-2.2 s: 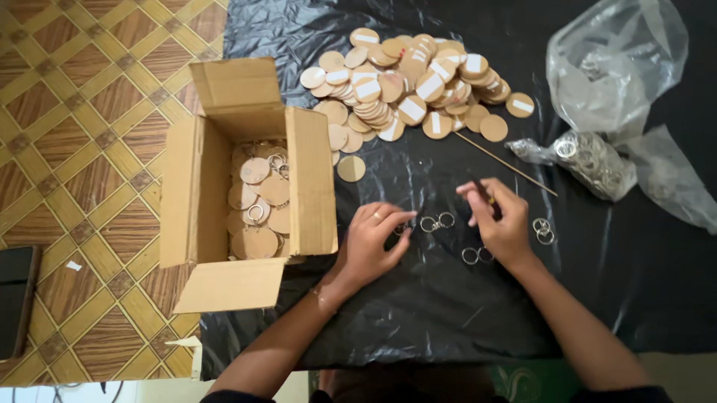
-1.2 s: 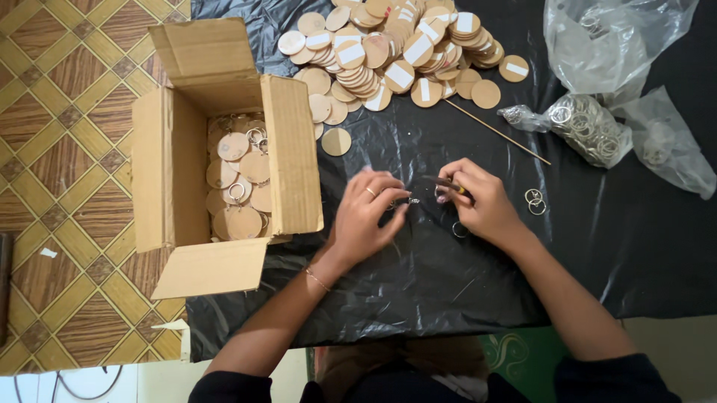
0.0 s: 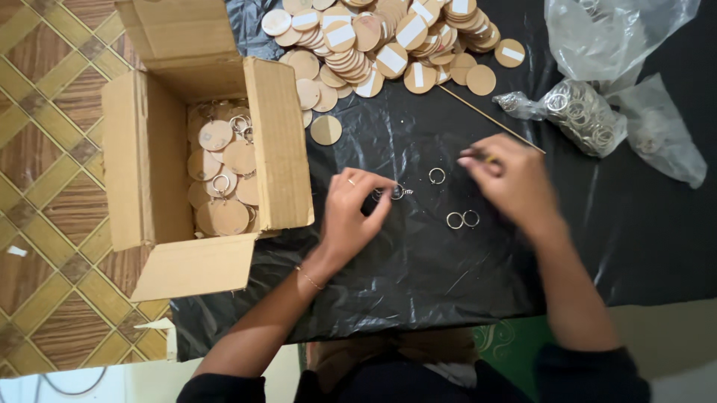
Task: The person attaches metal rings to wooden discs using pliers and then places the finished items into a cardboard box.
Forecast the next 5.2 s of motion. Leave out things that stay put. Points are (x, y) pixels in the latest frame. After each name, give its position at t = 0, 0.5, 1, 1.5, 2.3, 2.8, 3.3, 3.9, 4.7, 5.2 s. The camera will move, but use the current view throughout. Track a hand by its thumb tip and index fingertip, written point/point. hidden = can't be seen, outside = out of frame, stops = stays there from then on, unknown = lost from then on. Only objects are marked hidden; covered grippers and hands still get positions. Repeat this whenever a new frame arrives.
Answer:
black pliers with yellow trim: (484, 157) (515, 160) (496, 140) (493, 148) (490, 144) (483, 157) (470, 171) (471, 182) (453, 167) (458, 151)
metal key ring: (516, 200) (506, 201) (455, 166) (439, 173) (438, 174) (428, 181) (432, 182) (431, 184) (420, 169) (403, 163)
metal key ring with chain: (397, 191) (423, 201) stops
left hand: (388, 193)/(393, 188) (386, 194)/(383, 191) (427, 174)/(429, 171) (438, 186)/(441, 164) (435, 173)/(440, 159) (433, 171)/(432, 166) (436, 176)/(435, 169) (439, 184)/(436, 178) (417, 166)/(415, 165) (409, 156)/(406, 155)
right hand: (463, 162)/(477, 167) (496, 192)/(527, 188) (471, 155)/(508, 174) (457, 156)/(464, 166) (463, 153)/(463, 153) (458, 156)/(488, 180) (440, 177)/(473, 197) (443, 179)/(474, 199) (463, 170)/(462, 186) (460, 167)/(465, 174)

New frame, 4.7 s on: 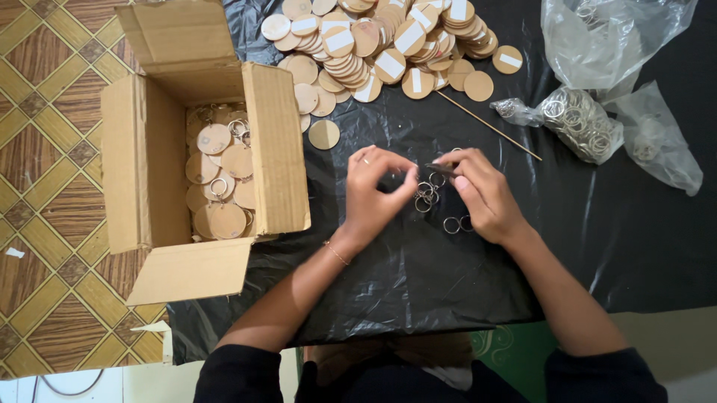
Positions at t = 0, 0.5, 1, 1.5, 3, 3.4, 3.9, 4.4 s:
black pliers with yellow trim: (450, 171) (455, 156) (449, 158) (449, 159) (446, 163) (447, 160) (454, 158) (458, 167)
metal key ring: (417, 174) (401, 167) (407, 165) (409, 167) (401, 168) (398, 166) (397, 170) (395, 173)
left hand: (414, 170)/(412, 169) (406, 160)/(403, 159) (406, 160)/(405, 157) (407, 162)/(406, 158) (403, 162)/(403, 164) (401, 161)/(398, 161) (393, 158)/(390, 158) (394, 158)/(391, 159)
right hand: (460, 175)/(459, 191) (457, 172)/(462, 179) (448, 172)/(455, 177) (449, 173)/(456, 177) (446, 168)/(458, 168) (451, 169)/(456, 176) (452, 171)/(465, 166) (486, 130)/(493, 124)

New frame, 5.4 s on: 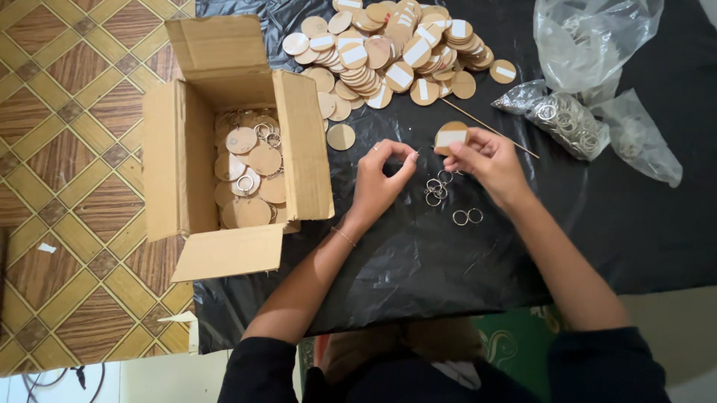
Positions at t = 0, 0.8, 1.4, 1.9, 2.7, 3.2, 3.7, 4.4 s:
round wooden disc with white label: (450, 138) (442, 153) (439, 156) (437, 158) (442, 162) stops
left hand: (415, 156)/(413, 156) (418, 151)/(417, 152) (422, 156)/(418, 158) (421, 156)/(420, 156) (423, 159)/(422, 159) (426, 161)/(425, 161) stops
right hand: (452, 145)/(449, 138) (446, 157)/(447, 140) (443, 159)/(443, 147) (443, 159)/(443, 147) (441, 163)/(447, 146) (441, 166)/(450, 162) stops

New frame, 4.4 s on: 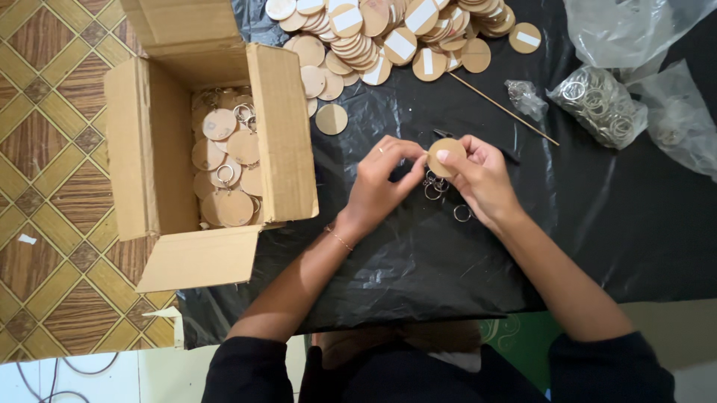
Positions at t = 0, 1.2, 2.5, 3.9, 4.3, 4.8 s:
black pliers with yellow trim: (470, 141) (476, 154) (455, 148) (445, 148) (461, 149) (473, 147)
round wooden disc with white label: (446, 157) (417, 149) (417, 150) (417, 141) (420, 139) (440, 151)
left hand: (425, 156)/(424, 155) (404, 135)/(405, 131) (403, 134)/(405, 130) (418, 149)/(405, 125) (410, 143)/(402, 121) (426, 153)/(426, 136)
right hand: (439, 154)/(449, 152) (480, 180)/(493, 170) (444, 176)/(460, 174) (445, 169)/(455, 170) (462, 158)/(468, 168) (449, 150)/(479, 181)

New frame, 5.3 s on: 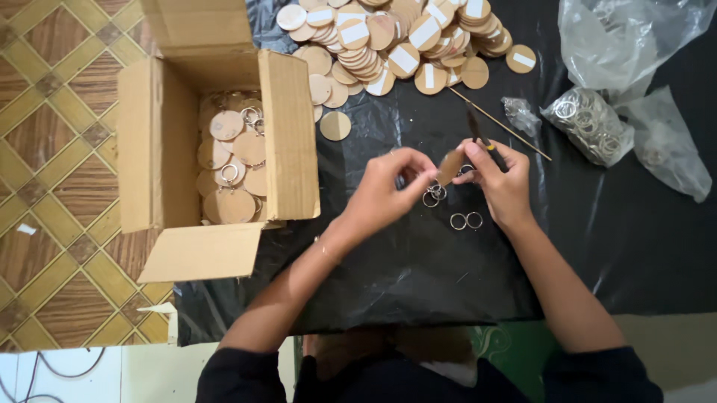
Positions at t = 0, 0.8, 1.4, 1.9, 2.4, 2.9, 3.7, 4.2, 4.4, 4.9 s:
black pliers with yellow trim: (482, 140) (471, 156) (467, 160) (505, 143) (495, 149) (492, 147) (483, 148) stops
round wooden disc with white label: (450, 167) (208, 143) (243, 150) (247, 187) stops
metal key ring with chain: hidden hidden hidden hidden hidden hidden (442, 181) (453, 172) (503, 141) (445, 180)
metal key ring: hidden hidden hidden hidden (432, 190) (439, 188) (418, 163) (417, 163) (421, 175) (423, 177)
left hand: (436, 176)/(433, 170) (184, 125)/(194, 122) (213, 159)/(227, 163) (251, 164)/(237, 165) (431, 222)/(431, 210) (442, 199)/(438, 196) (413, 154)/(413, 154) (412, 156)/(412, 155) (425, 171)/(422, 170) (434, 183)/(437, 171)
right hand: (469, 145)/(466, 145) (459, 153)/(455, 152) (460, 146)/(452, 153) (496, 135)/(493, 155) (485, 153)/(498, 158) (480, 159)/(493, 161) (460, 160)/(463, 157) (455, 157)/(455, 159) (513, 131)/(512, 130) (439, 173)/(440, 171)

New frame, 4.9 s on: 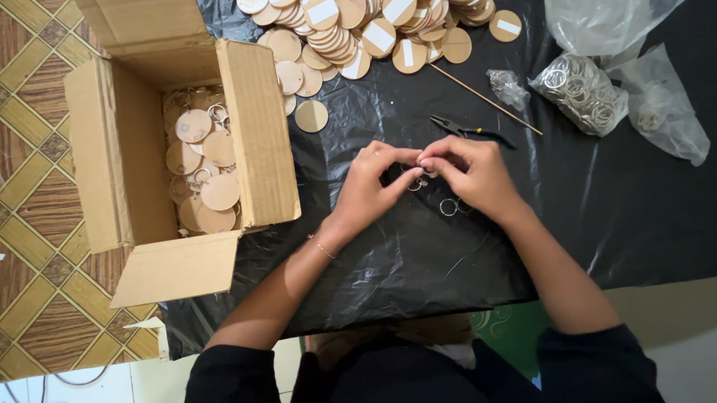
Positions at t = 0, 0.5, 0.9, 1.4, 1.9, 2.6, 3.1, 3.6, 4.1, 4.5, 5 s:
metal key ring: hidden hidden hidden hidden hidden (455, 160) (451, 165) (426, 160) (425, 156) (417, 160) (416, 163)
metal key ring with chain: (429, 167) (435, 158) (425, 147) (439, 132) (446, 130) stops
left hand: (418, 171)/(420, 159) (403, 158)/(407, 149) (393, 163)/(407, 157) (391, 165)/(406, 159) (390, 165)/(407, 159) (391, 162)/(408, 158) (403, 164)/(412, 158) (413, 168)/(415, 160) (422, 183)/(419, 149) (415, 173)/(411, 151) (410, 168)/(407, 146)
right hand: (422, 161)/(424, 158) (432, 152)/(431, 142) (425, 136)/(424, 129) (438, 128)/(438, 120) (447, 142)/(450, 134) (456, 171)/(452, 153) (451, 169)/(451, 159) (428, 159)/(428, 149) (426, 152)/(430, 143) (417, 163)/(423, 152) (420, 160)/(424, 151)

